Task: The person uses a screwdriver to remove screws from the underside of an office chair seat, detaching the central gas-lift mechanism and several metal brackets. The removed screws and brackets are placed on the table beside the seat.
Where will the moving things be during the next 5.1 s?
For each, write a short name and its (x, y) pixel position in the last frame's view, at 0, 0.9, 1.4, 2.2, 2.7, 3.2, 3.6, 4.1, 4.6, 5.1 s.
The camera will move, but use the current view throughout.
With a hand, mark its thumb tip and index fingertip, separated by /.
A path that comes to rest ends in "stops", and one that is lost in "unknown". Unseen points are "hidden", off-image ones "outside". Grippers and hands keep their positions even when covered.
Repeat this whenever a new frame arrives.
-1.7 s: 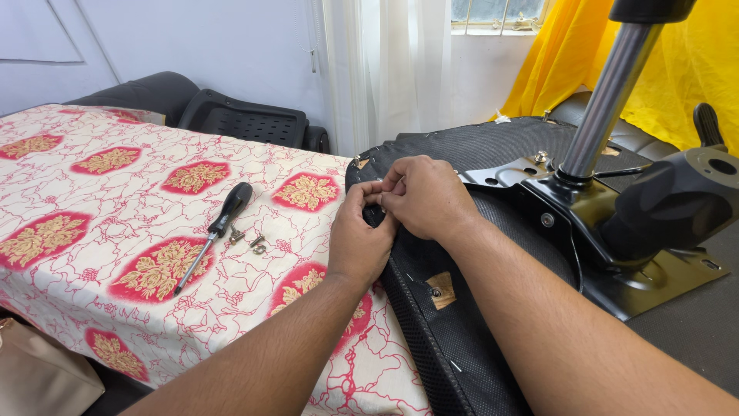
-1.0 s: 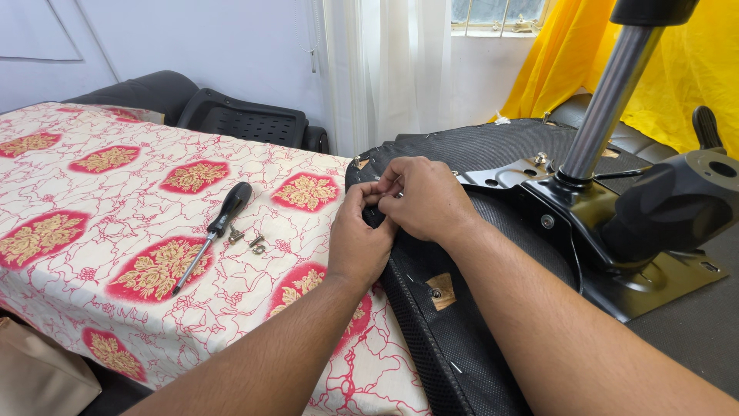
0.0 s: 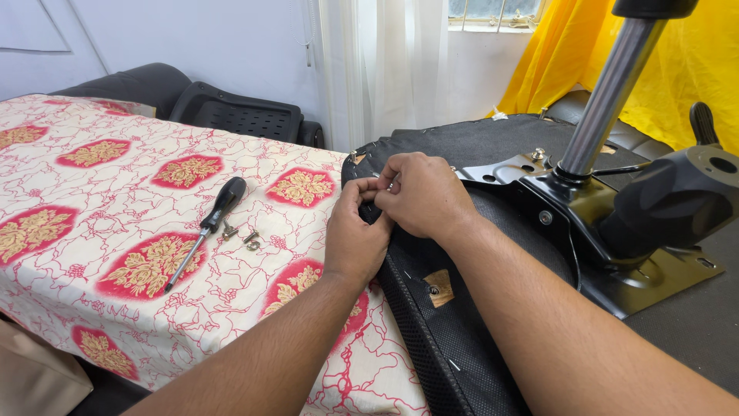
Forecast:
long metal screw: (389, 188) hidden hidden hidden hidden (382, 185) (379, 186) stops
left hand: (396, 204)/(379, 185) (396, 204)/(379, 185) (396, 204)/(377, 186) (397, 206)/(377, 184) (394, 202)/(376, 183) (392, 202)/(373, 182) (395, 204)/(373, 180) (397, 205)/(371, 180) (397, 203)/(366, 177) (398, 204)/(366, 177)

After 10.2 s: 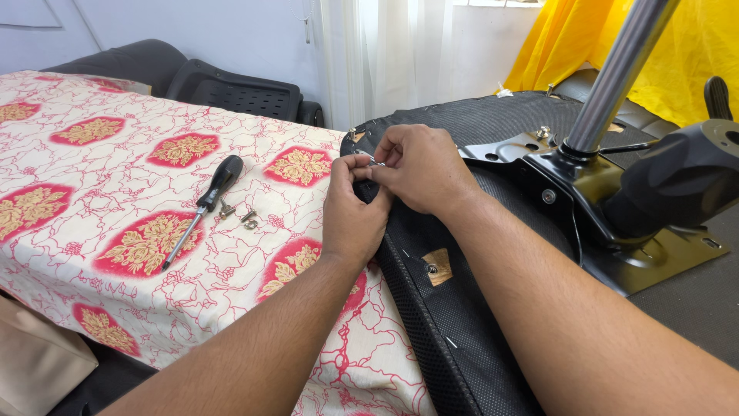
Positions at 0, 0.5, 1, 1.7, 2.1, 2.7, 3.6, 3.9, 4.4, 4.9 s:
long metal screw: (376, 164) (375, 164) (401, 170) (403, 170) (401, 170) (376, 163) (349, 173) (350, 175) (299, 205) (226, 218)
left hand: (393, 182)/(366, 160) (395, 182)/(368, 160) (389, 183)/(374, 161) (385, 183)/(380, 183) (390, 176)/(391, 177) (368, 162)/(371, 154) (344, 170)/(340, 165) (343, 168)/(344, 162) (313, 205)/(318, 199) (237, 221)/(238, 213)
right hand: (377, 171)/(385, 162) (376, 166)/(380, 156) (410, 154)/(413, 150) (408, 163)/(411, 155) (408, 159)/(410, 153) (388, 150)/(392, 143) (360, 166)/(357, 162) (358, 178)/(352, 163) (319, 191)/(330, 190) (300, 198)/(306, 199)

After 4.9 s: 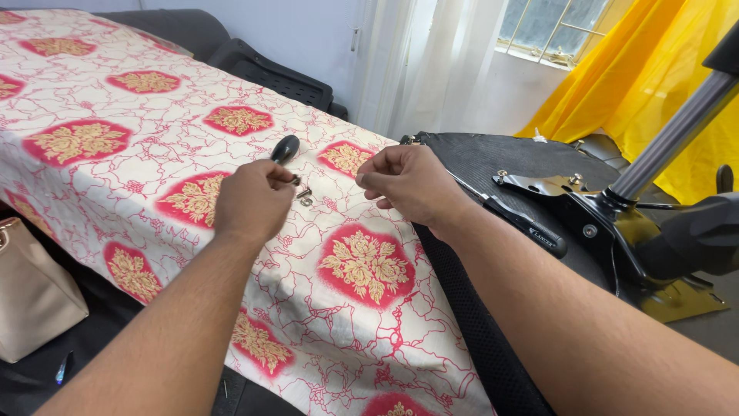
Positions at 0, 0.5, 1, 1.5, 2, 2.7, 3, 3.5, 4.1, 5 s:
black office chair seat with gas lift: (600, 268) (600, 268) (600, 268) (612, 273) (613, 272) (598, 277) (598, 275) (595, 273) (615, 285) (628, 308)
black-handled screwdriver: (508, 215) (508, 215) (508, 215) (508, 215) (508, 215) (537, 192) (551, 171) (653, 128) (705, 187) outside
long metal screw: (294, 181) (284, 190) (297, 199) stops
left hand: (291, 188)/(291, 181) (288, 195)/(277, 184) (432, 205)/(412, 192) (439, 199)/(391, 189) (448, 199)/(404, 195) (451, 189)/(414, 207) (449, 178)/(416, 196) (446, 182)/(420, 197) (445, 176)/(424, 203) (440, 233)/(396, 255)
right hand: (361, 178)/(362, 181) (466, 149)/(467, 155) (515, 171)/(514, 174) (573, 160)/(652, 141) (555, 174)/(630, 135) (511, 210)/(515, 206) (525, 187)/(527, 186) (560, 169)/(628, 170) (604, 188)/(630, 176) (640, 187)/(667, 167)

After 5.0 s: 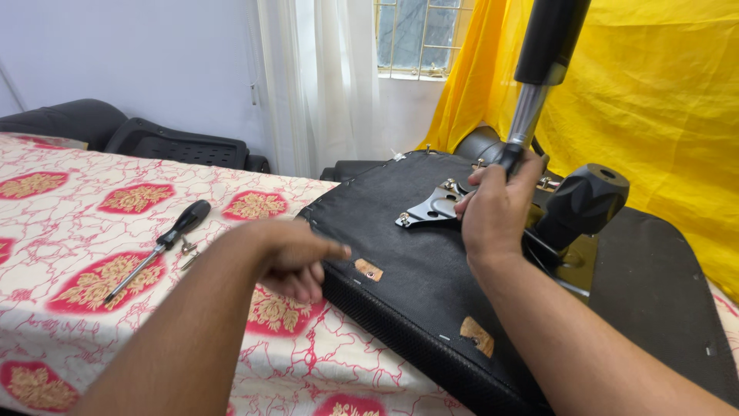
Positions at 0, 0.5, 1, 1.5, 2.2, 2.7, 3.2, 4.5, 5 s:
black office chair seat with gas lift: (514, 272) (498, 260) stops
black-handled screwdriver: (508, 159) (429, 157) (430, 139) (431, 138) (430, 138) (429, 138) (423, 138) (429, 141) (431, 142)
left hand: (345, 250)/(313, 282) (398, 178)/(391, 158) (397, 219)/(405, 199) (406, 221)/(410, 209) (407, 220)/(409, 210) (408, 221)/(409, 211) (411, 222)/(411, 212) (403, 222)/(414, 211) (405, 221)/(404, 215)
right hand: (485, 170)/(504, 148) (446, 170)/(456, 144) (424, 116)/(451, 75) (424, 111)/(453, 70) (413, 112)/(456, 77) (414, 115)/(456, 73) (417, 113)/(438, 58) (441, 93)/(439, 61) (446, 92)/(436, 65)

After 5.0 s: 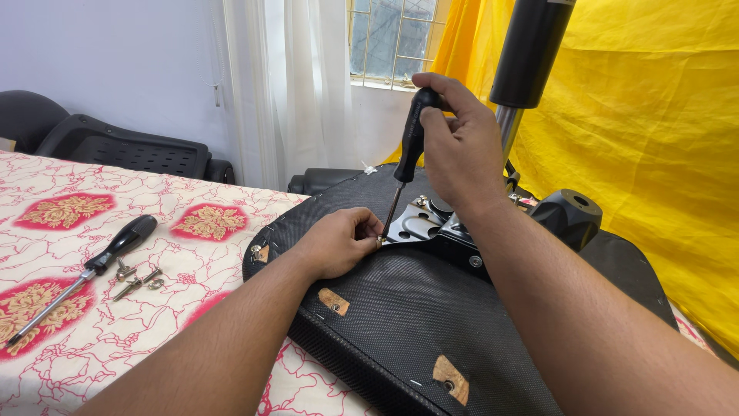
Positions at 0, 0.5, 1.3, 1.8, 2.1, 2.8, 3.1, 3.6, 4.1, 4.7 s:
black-handled screwdriver: (408, 164) (405, 169) (427, 154) (393, 157) (354, 175) (344, 193) (349, 202) (330, 181) (310, 166) (298, 166)
short metal screw: (381, 239) (378, 238) (365, 208) (313, 196) (249, 220) (208, 258) (191, 274) stops
left hand: (380, 243)/(379, 236) (378, 245)/(387, 229) (364, 213)/(371, 206) (327, 198)/(310, 184) (263, 219)/(259, 216) (262, 250)/(270, 236) (277, 245)/(280, 240) (279, 243)/(269, 232) (272, 247)/(276, 237) (275, 246)/(272, 240)
right hand: (424, 113)/(414, 83) (429, 124)/(423, 98) (460, 107)/(484, 93) (438, 123)/(459, 117) (396, 145)/(415, 141) (388, 168)/(397, 168) (383, 183)/(393, 181) (355, 125)/(371, 111) (319, 104)/(338, 86) (303, 107)/(327, 87)

